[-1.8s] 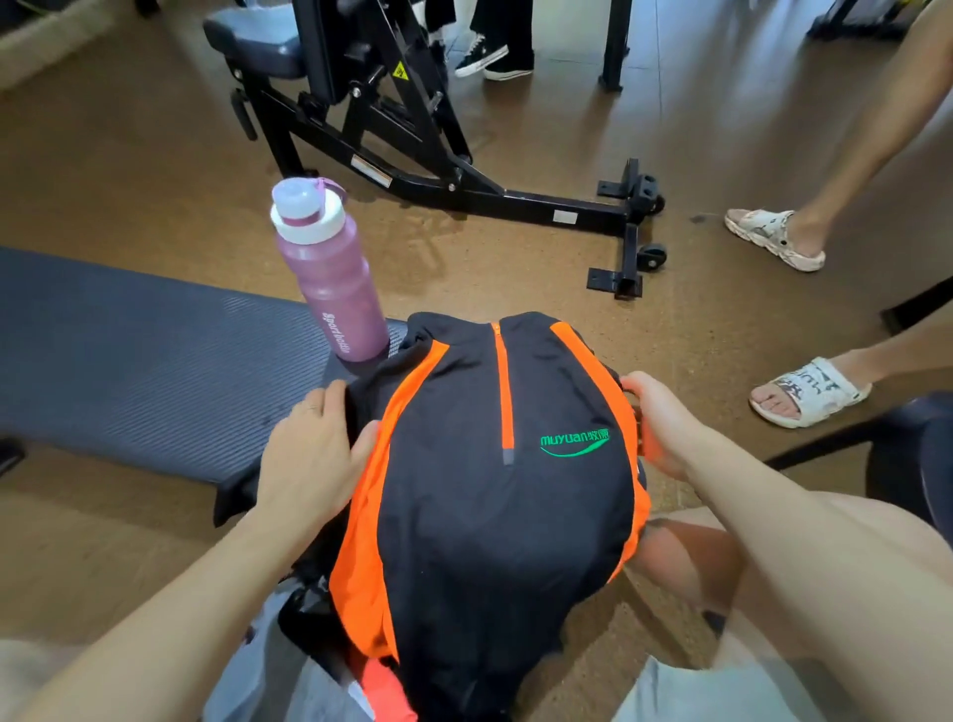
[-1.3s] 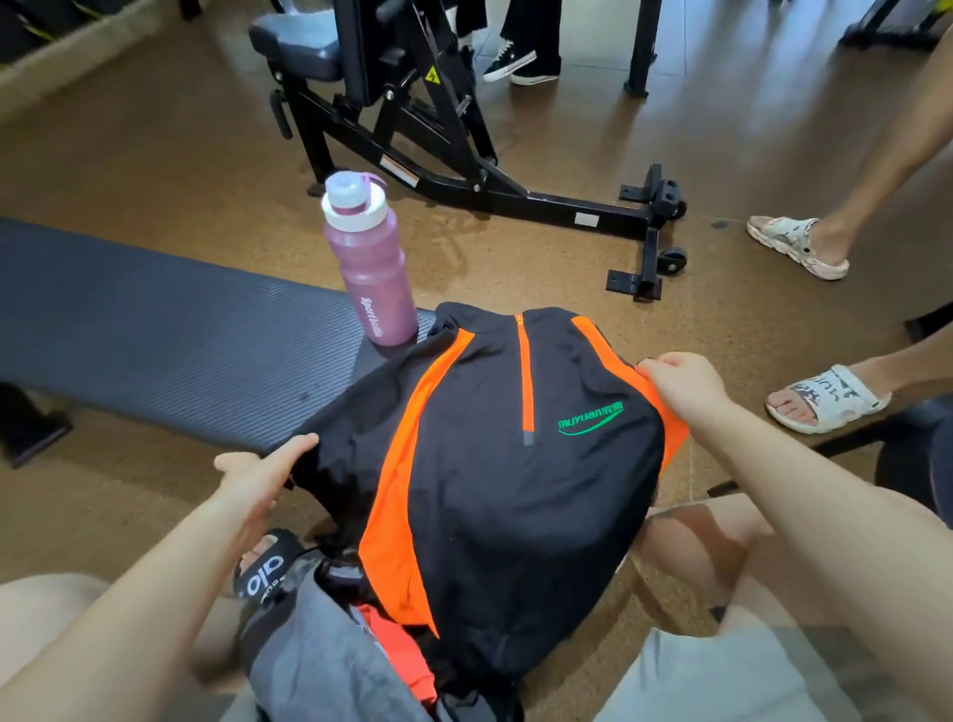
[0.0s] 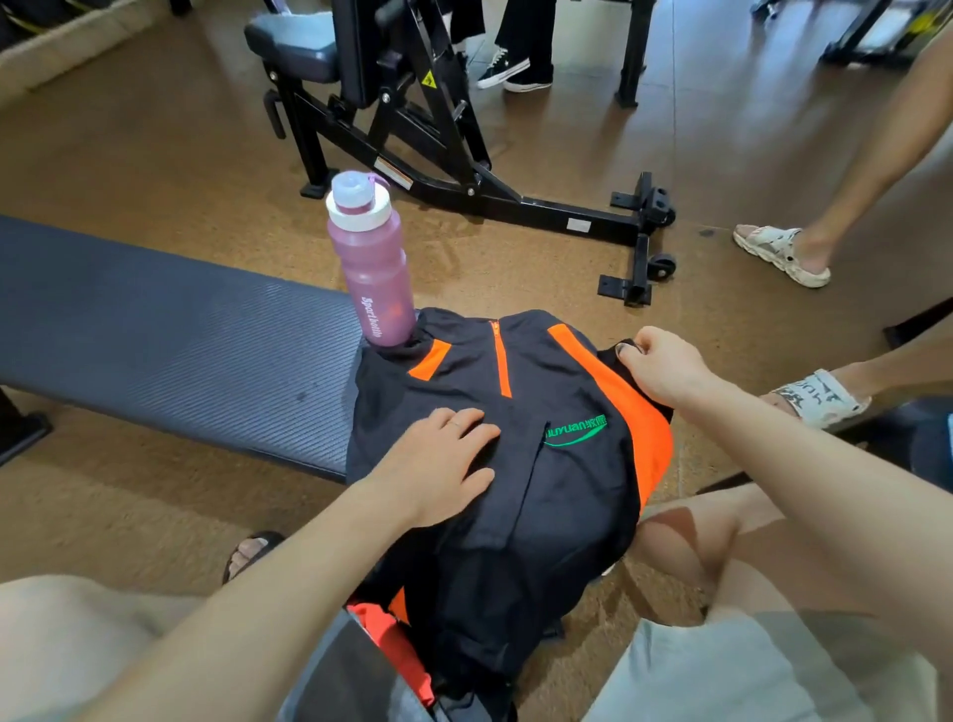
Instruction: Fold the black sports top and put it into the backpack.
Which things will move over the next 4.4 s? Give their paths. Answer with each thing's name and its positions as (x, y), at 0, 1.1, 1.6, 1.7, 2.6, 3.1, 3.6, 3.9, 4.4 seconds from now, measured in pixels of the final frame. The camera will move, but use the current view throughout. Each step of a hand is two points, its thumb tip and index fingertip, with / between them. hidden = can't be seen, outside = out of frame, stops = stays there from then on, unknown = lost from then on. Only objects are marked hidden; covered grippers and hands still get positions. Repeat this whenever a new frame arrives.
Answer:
black sports top with orange stripes: (506, 484) (507, 489) (513, 490) (511, 490) (492, 505) (493, 495) (484, 471) (486, 486) (499, 489)
left hand: (496, 464)/(497, 420) (499, 445)/(479, 387) (499, 446)/(478, 386) (499, 445)/(478, 385) (507, 457)/(462, 441) (483, 441)/(468, 443) (467, 443)/(455, 454) (443, 426)/(433, 436) (473, 459)/(426, 401)
right hand: (622, 342)/(633, 359) (667, 367)/(679, 380) (724, 449)/(715, 430) (716, 415)/(720, 418) (519, 486)/(528, 449) (569, 492)/(574, 475) (485, 522)/(487, 499) (538, 492)/(540, 471) (561, 418)/(586, 353)

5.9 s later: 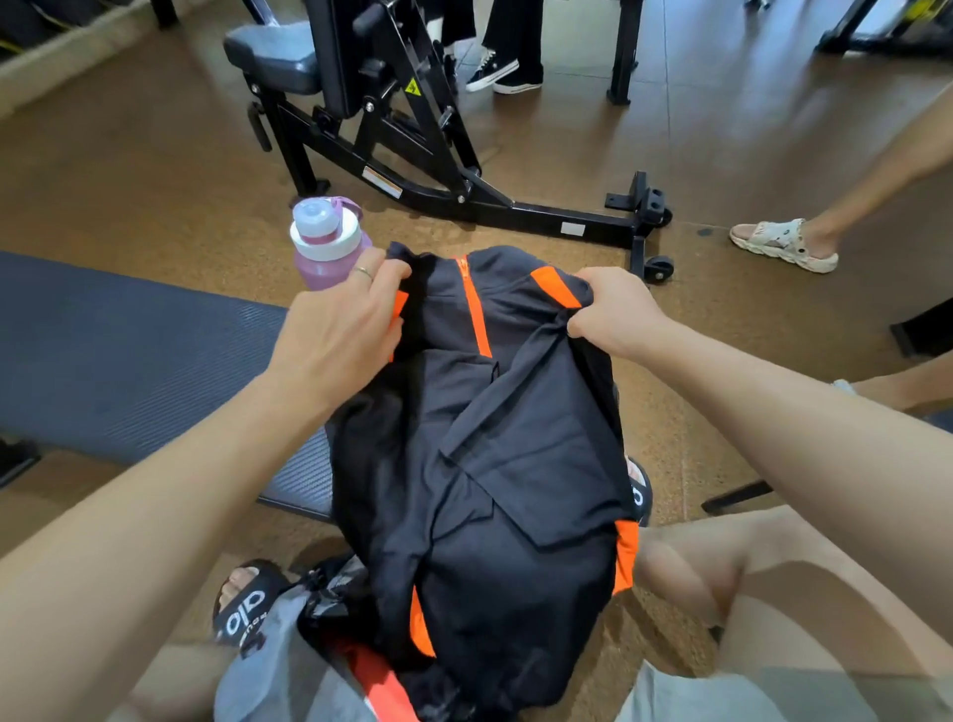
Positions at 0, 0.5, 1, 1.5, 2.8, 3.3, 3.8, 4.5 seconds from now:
black sports top with orange stripes: (491, 469) (477, 401) (476, 391) (491, 494) (481, 478) (474, 473) (473, 476) (479, 488)
left hand: (387, 320)/(385, 278) (309, 189)/(322, 141) (332, 184)/(339, 152) (354, 497)/(405, 507) (346, 371)/(346, 357) (309, 341)/(310, 347) (312, 380)/(304, 388) (320, 406)/(306, 404)
right hand: (579, 323)/(571, 311) (549, 224)/(551, 225) (549, 187)/(546, 179) (623, 445)/(606, 438) (567, 368)/(566, 356) (537, 315)/(537, 309) (576, 410)/(560, 380) (619, 383)/(613, 379)

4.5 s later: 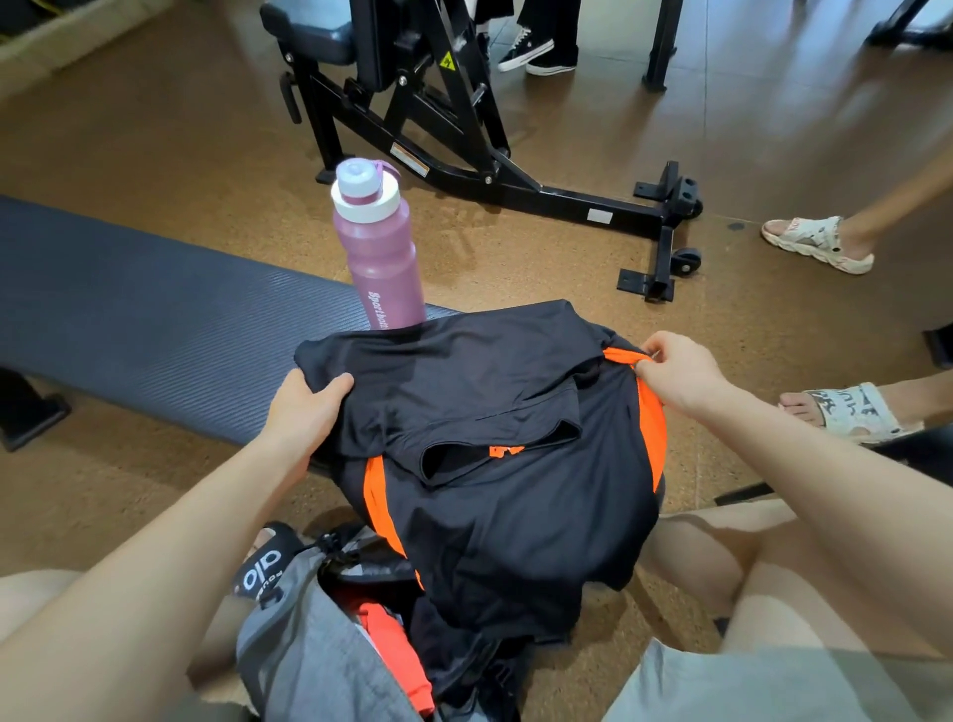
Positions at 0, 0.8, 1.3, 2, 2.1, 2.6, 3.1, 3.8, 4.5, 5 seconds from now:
black sports top with orange stripes: (499, 462) (507, 438) (504, 380) (522, 467) (509, 478) (510, 481) (507, 476) (494, 422) (499, 420) (501, 450)
left hand: (348, 371)/(333, 369) (382, 387)/(365, 346) (350, 301)/(335, 273) (321, 495)/(355, 473) (332, 516)/(356, 511) (383, 456)/(310, 418) (375, 474)/(371, 470) (379, 422)/(362, 452) (337, 419)/(336, 417) (395, 509)/(405, 491)
right hand: (645, 367)/(639, 362) (599, 316)/(601, 294) (636, 261)/(659, 221) (678, 433)/(643, 401) (685, 460)/(647, 457) (643, 427)/(638, 360) (621, 443)/(618, 417) (601, 388)/(636, 365) (659, 353)/(649, 333) (644, 448)/(625, 437)

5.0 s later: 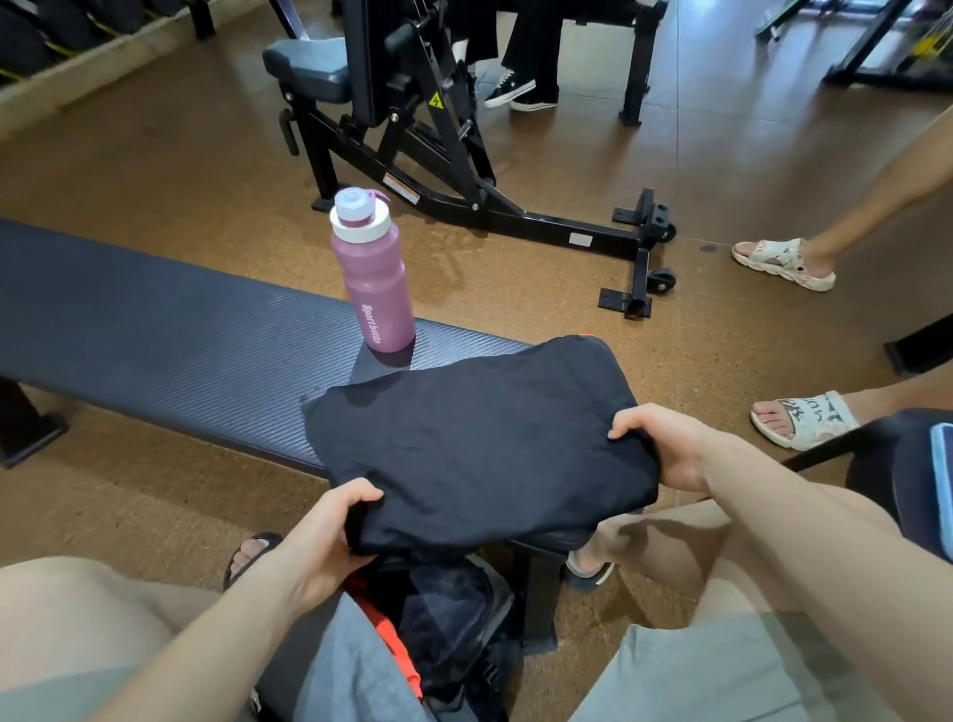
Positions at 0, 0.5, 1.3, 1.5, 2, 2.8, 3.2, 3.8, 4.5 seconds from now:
black sports top with orange stripes: (484, 447) (498, 436) (467, 428) (437, 424) (449, 450) (444, 450) (441, 449) (443, 451) (432, 463)
left hand: (386, 500)/(396, 487) (419, 472)/(388, 446) (389, 417)/(359, 446) (391, 438)/(347, 423) (406, 352)/(403, 353) (425, 418)/(416, 432) (395, 414)/(387, 433) (402, 437)/(388, 440) (363, 412)/(371, 420)
right hand: (612, 442)/(597, 435) (631, 388)/(629, 378) (407, 490)/(388, 431) (408, 476)/(407, 418) (495, 475)/(511, 438) (493, 482)/(503, 450) (517, 489)/(505, 469) (485, 526)/(484, 502) (460, 572)/(479, 549)

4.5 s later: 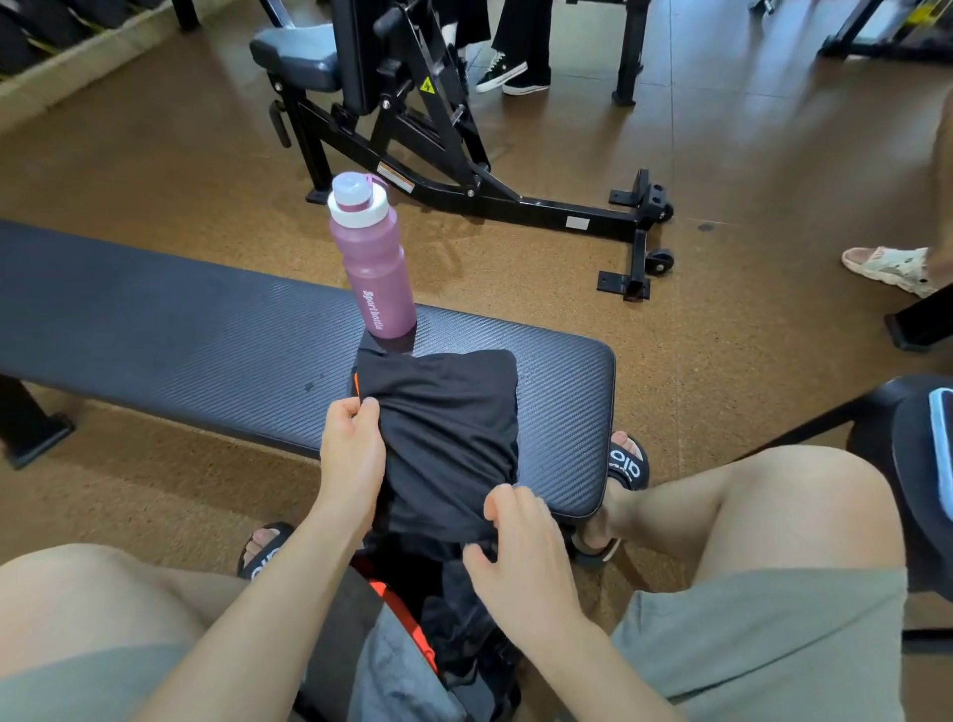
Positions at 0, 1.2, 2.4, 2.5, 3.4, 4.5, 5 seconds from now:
black sports top with orange stripes: (439, 444) (510, 422) (499, 428) (497, 428) (499, 408) (499, 424) (495, 434)
left hand: (369, 397)/(377, 404) (450, 426)/(418, 449) (491, 371)/(482, 333) (493, 372)/(483, 333) (516, 524)/(531, 531) (473, 388)/(429, 348) (470, 421)/(443, 424)
right hand: (470, 547)/(488, 525) (555, 369)/(591, 378) (519, 393)/(538, 353) (521, 396)/(535, 356) (566, 345)/(566, 345) (541, 371)/(578, 334) (540, 416)/(577, 369)

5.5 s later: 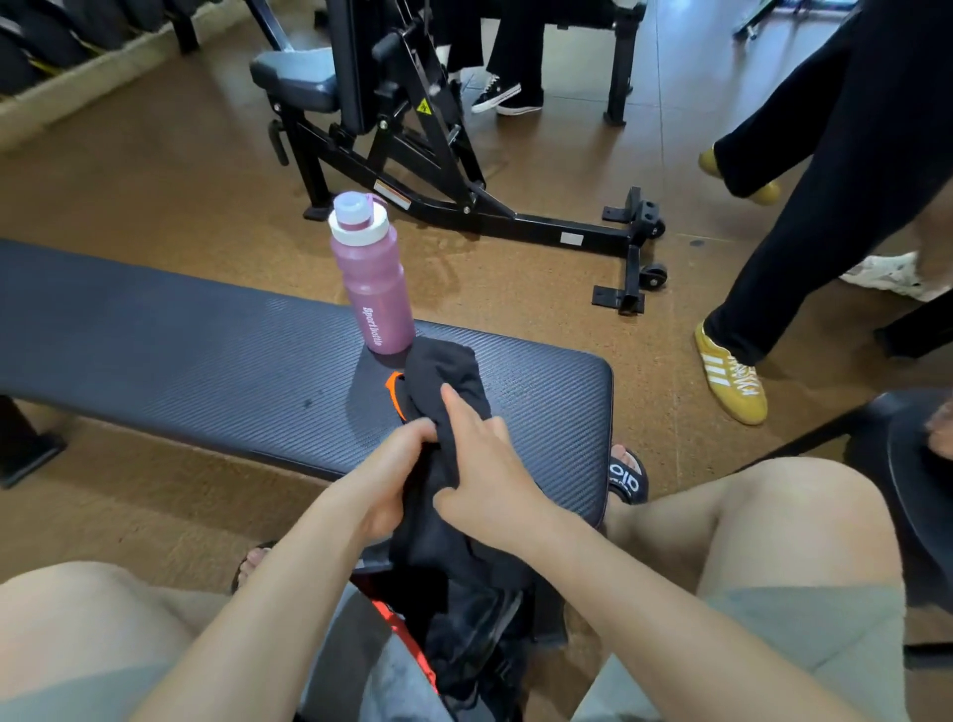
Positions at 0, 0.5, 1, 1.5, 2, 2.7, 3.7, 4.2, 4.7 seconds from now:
black sports top with orange stripes: (439, 454) (438, 469) (418, 527) (431, 523) (350, 594) (361, 565) (387, 620) (387, 620) hidden
gray and black backpack: (410, 648) (410, 648) (410, 648) (396, 678) (389, 666) (385, 671) (392, 647) (398, 647) (407, 605)
left hand: (458, 436)/(478, 436) (446, 432)/(456, 418) (407, 442)/(423, 442) (363, 601)/(351, 609) (299, 563)/(347, 495) (301, 559)/(348, 482) (332, 569)/(367, 503) (335, 571)/(364, 505) (342, 534)/(341, 489)
right hand: (453, 490)/(450, 382) (453, 446)/(485, 404) (410, 506)/(407, 470) (439, 537)/(463, 468) (382, 655)/(364, 580) (342, 633)/(355, 577) (459, 692)/(466, 689) (477, 679)/(476, 688) (505, 591)/(511, 608)

